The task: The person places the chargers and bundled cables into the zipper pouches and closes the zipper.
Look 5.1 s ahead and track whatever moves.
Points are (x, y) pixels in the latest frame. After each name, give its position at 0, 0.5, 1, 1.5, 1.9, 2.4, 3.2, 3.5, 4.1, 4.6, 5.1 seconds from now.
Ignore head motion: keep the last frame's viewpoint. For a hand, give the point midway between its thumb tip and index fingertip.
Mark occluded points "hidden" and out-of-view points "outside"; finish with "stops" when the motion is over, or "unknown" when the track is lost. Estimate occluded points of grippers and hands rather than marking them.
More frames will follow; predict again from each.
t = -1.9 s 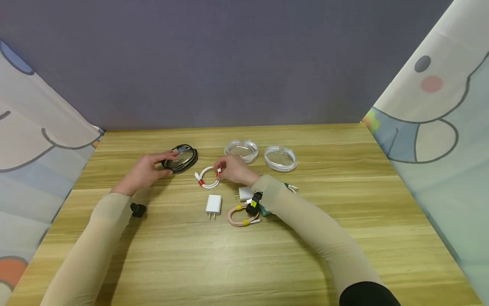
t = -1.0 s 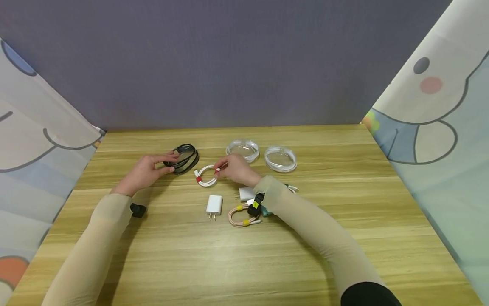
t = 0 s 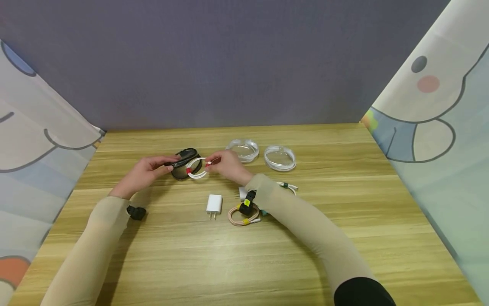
right hand: (202, 167) (199, 165) (198, 166) (198, 166) (197, 168) (199, 170) (200, 174) (203, 177) (206, 196) (209, 207) (210, 206)

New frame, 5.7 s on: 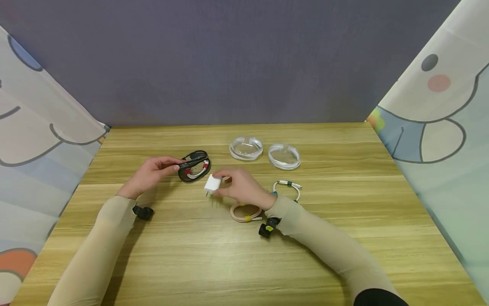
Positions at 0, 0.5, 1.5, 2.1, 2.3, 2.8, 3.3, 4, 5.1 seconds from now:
black-rimmed clear zipper pouch: (194, 166) (193, 166) (193, 166) (194, 166) (194, 166) (195, 166) (197, 166) (196, 167) (199, 182)
white charger: (213, 184) (204, 171) (199, 168) (197, 169) (197, 169) (198, 168) (197, 167) (198, 165) (204, 181)
left hand: (177, 166) (175, 164) (175, 164) (176, 165) (176, 165) (177, 166) (184, 175) (188, 175) (190, 192)
right hand: (210, 188) (202, 173) (197, 167) (200, 170) (199, 173) (200, 173) (204, 175) (220, 174) (230, 190)

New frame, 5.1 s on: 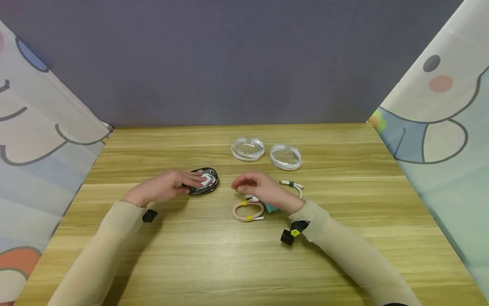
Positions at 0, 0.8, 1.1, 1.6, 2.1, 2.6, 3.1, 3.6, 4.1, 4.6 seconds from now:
black-rimmed clear zipper pouch: (202, 181) (206, 190) (208, 195) (212, 207) (221, 218) stops
white cable with red ties: hidden (209, 195) (212, 199) (215, 212) (224, 227) stops
white charger: (206, 180) (210, 190) (213, 193) (216, 206) (224, 219) stops
pink cable with yellow ties: (248, 211) (248, 211) (249, 204) (249, 196) (246, 193) stops
white charger: (252, 190) (252, 190) (253, 186) (251, 180) (250, 176) stops
left hand: (193, 191) (195, 201) (196, 204) (200, 218) (210, 230) stops
right hand: (232, 189) (237, 233) (236, 232) (238, 217) (235, 214) (237, 220) stops

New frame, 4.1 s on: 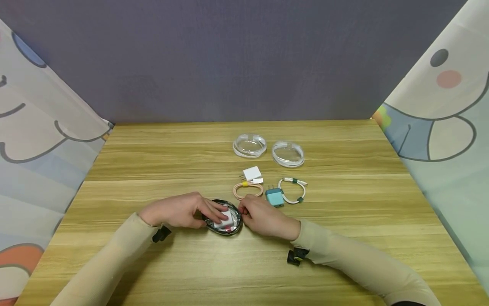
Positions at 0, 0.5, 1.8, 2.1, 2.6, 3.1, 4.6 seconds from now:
white cable with red ties: (225, 226) (225, 226) (226, 226) (226, 226) (229, 224) (231, 222) (235, 217)
right hand: (241, 218) (240, 218) (239, 214) (240, 215) (238, 213) (242, 215) (249, 212)

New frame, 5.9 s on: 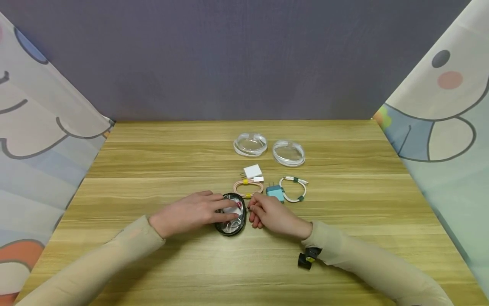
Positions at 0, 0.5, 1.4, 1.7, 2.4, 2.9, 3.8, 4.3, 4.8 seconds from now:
white cable with red ties: (236, 208) (236, 208) (235, 207) (235, 207) (238, 219) (238, 219) (238, 220) (242, 214) (244, 216)
right hand: (248, 213) (246, 214) (250, 222) (250, 231) (250, 212) (249, 211) (256, 225) (257, 211) (255, 208)

